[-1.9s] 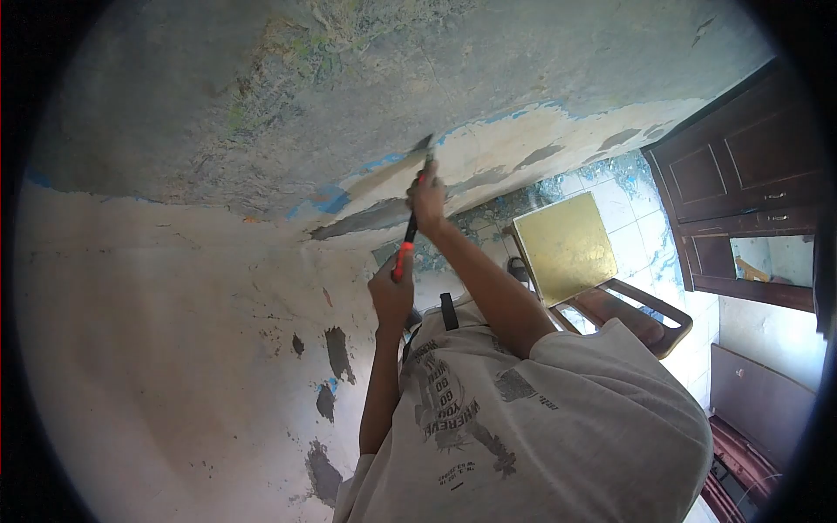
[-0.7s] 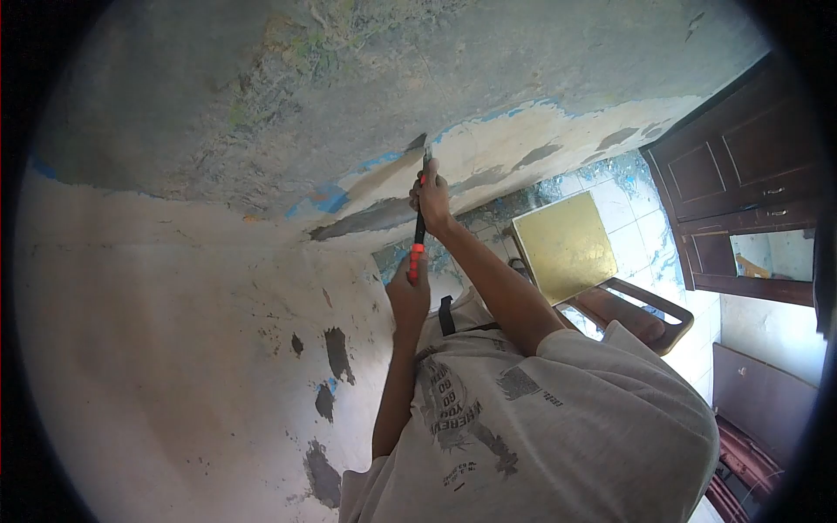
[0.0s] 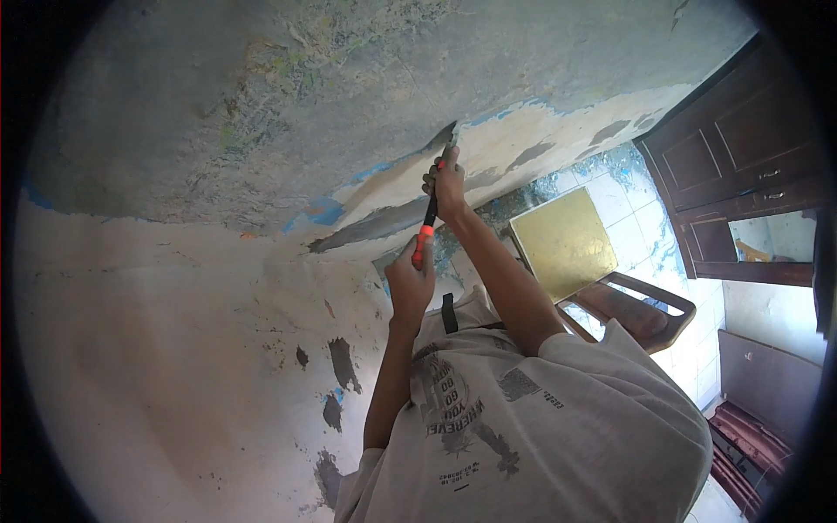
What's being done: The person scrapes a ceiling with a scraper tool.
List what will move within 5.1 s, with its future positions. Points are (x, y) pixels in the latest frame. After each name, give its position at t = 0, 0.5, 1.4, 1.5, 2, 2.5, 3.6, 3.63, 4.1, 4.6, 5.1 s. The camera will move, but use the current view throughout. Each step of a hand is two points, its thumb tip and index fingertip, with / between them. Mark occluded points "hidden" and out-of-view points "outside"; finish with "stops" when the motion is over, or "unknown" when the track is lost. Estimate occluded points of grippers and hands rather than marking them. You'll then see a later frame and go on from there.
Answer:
scraper with black and orange handle: (434, 200) (414, 214) (420, 212) (419, 213) (404, 222) (430, 201) (414, 216) (419, 212) (422, 218) (411, 220) (418, 215)
left hand: (422, 245)/(415, 240) (412, 257)/(411, 262) (415, 257)/(409, 259) (416, 258)/(410, 260) (406, 259)/(403, 267) (419, 243)/(414, 245) (414, 259)/(409, 257) (418, 255)/(412, 253) (421, 261)/(415, 262) stops
right hand: (453, 148)/(432, 166) (430, 160)/(416, 183) (432, 159)/(419, 182) (432, 160)/(419, 182) (422, 164)/(407, 185) (449, 149)/(430, 168) (429, 157)/(416, 182) (436, 154)/(422, 178) (429, 159)/(419, 185) (422, 162)/(412, 188) (430, 158)/(417, 184)

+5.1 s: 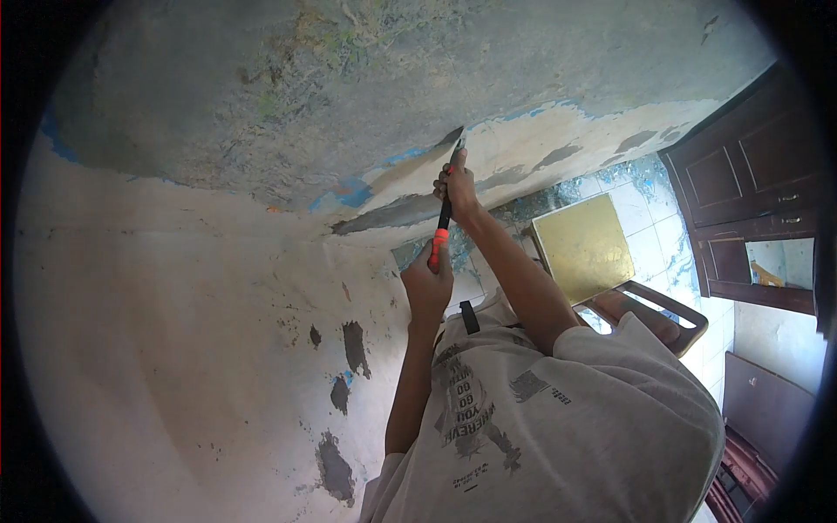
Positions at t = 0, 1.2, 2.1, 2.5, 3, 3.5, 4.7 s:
scraper with black and orange handle: (447, 201) (443, 199) (456, 192) (452, 195) (447, 197) (466, 190) (445, 203)
left hand: (443, 251)/(435, 246) (437, 246)/(428, 237) (445, 235)/(437, 231) (444, 239)/(436, 233) (442, 241)/(432, 235) (460, 236)/(450, 228) (447, 251)/(434, 241)
right hand: (463, 148)/(448, 172) (463, 144)/(445, 168) (473, 140)/(454, 163) (470, 142)/(454, 166) (468, 142)/(452, 166) (480, 137)/(465, 161) (460, 145)/(447, 172)

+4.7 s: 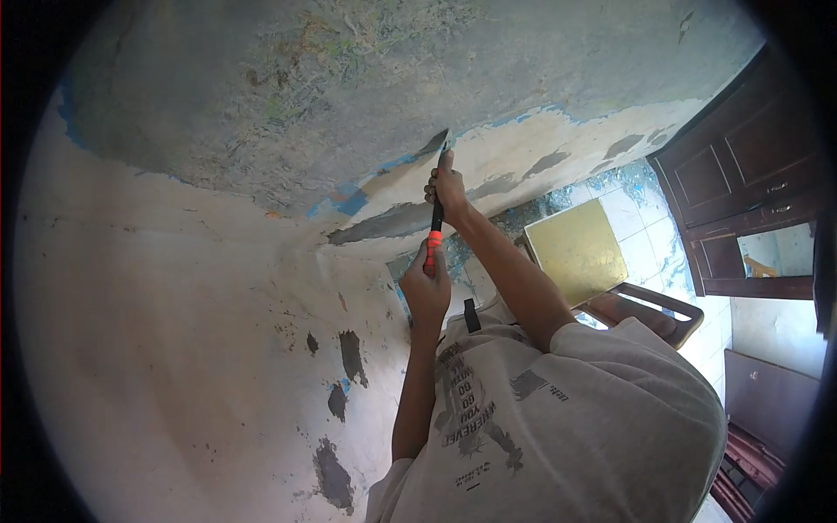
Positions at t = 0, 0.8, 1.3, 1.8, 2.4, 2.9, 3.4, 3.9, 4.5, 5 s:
scraper with black and orange handle: (438, 204) (455, 193) (445, 192) (460, 186) (449, 189) (480, 175) (445, 192) (435, 195) (443, 192) (435, 197)
left hand: (441, 248)/(428, 239) (448, 234)/(438, 223) (443, 230)/(432, 216) (452, 229)/(439, 215) (450, 229)/(437, 211) (471, 219)/(458, 204) (440, 242)/(429, 231) (432, 240)/(422, 228) stops
right hand: (451, 150)/(439, 176) (469, 143)/(452, 166) (470, 141)/(451, 164) (476, 140)/(457, 162) (472, 139)/(453, 163) (495, 128)/(476, 151) (460, 137)/(446, 163) (454, 137)/(438, 165) (462, 136)/(446, 163) (456, 143)/(439, 169)

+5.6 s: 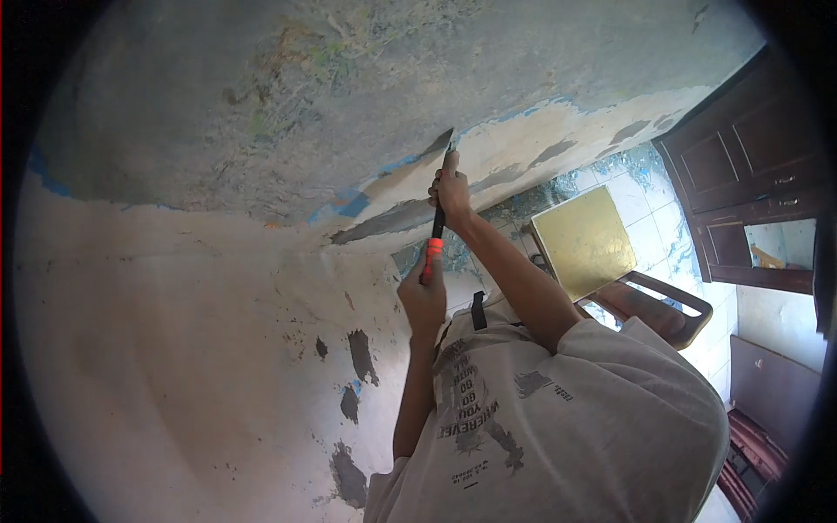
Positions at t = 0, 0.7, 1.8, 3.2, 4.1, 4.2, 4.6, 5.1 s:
scraper with black and orange handle: (439, 209) (442, 208) (500, 204) (445, 190) (454, 190) (460, 186) (458, 189) (433, 193)
left hand: (439, 257)/(427, 244) (439, 254)/(427, 242) (493, 261)/(498, 270) (424, 236)/(429, 260) (438, 242)/(443, 266) (442, 239)/(446, 262) (446, 240)/(448, 262) (413, 238)/(419, 259)
right hand: (454, 152)/(441, 179) (457, 151)/(443, 179) (507, 158)/(498, 170) (457, 146)/(452, 151) (463, 145)/(454, 152) (467, 142)/(459, 149) (469, 144)/(458, 151) (445, 156)/(438, 158)

